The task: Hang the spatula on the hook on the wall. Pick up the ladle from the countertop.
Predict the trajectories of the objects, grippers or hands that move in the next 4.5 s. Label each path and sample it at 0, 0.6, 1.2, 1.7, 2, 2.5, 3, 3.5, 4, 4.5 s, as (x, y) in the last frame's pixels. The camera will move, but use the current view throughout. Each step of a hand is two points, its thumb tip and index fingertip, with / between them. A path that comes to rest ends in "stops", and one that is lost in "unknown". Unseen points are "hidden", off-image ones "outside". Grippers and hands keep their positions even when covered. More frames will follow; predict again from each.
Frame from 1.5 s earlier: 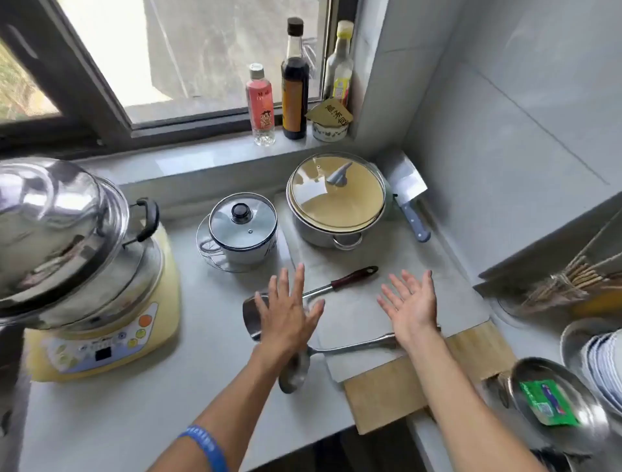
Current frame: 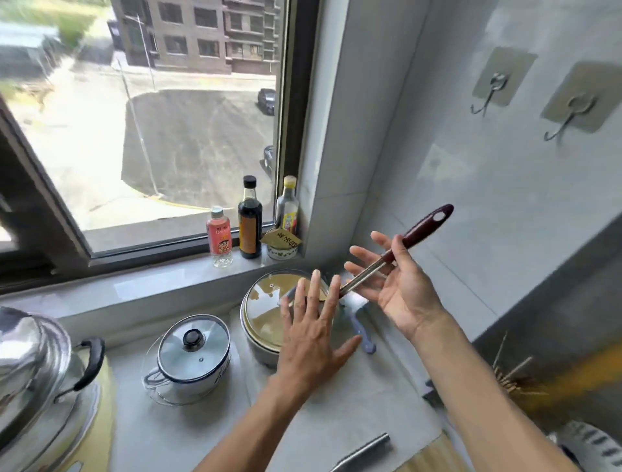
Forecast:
spatula with dark red handle: (367, 272) (421, 186) (426, 189) (431, 198) (434, 194) (430, 187) stops
steel ladle: (358, 455) (358, 455) (358, 455) (358, 455) (358, 455) (358, 455) (358, 455) (282, 464) (284, 466) (322, 418)
left hand: (365, 332)/(340, 273) (427, 252)/(397, 198) (434, 245)/(408, 194) (434, 252)/(420, 202) (434, 257)/(418, 211) (347, 445)/(330, 391) outside/(273, 464) outside outside outside/(300, 423)
right hand: (400, 232)/(377, 232) (437, 140)/(415, 154) (442, 146)/(423, 158) (438, 170)/(422, 175) (441, 183)/(429, 187) (407, 370)/(398, 373) (369, 422)/(362, 423) (289, 431)/(296, 427) (288, 419)/(293, 423) (337, 359)/(331, 365)

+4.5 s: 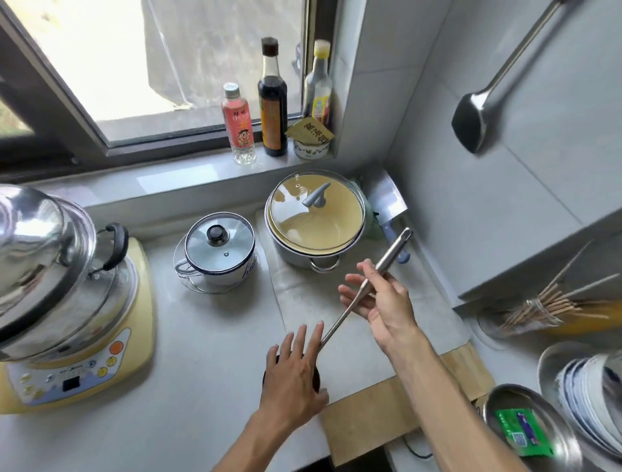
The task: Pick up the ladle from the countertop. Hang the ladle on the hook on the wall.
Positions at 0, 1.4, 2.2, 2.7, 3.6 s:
steel ladle: (342, 317) (614, 78) outside stops
left hand: (325, 387)/(320, 321) (514, 238)/(508, 142) (512, 227)/(509, 167) (481, 224)/(497, 159) (524, 130)/(515, 82)
right hand: (364, 263)/(356, 270) outside outside/(605, 96) (526, 188)/(533, 147) (529, 196)/(542, 140)

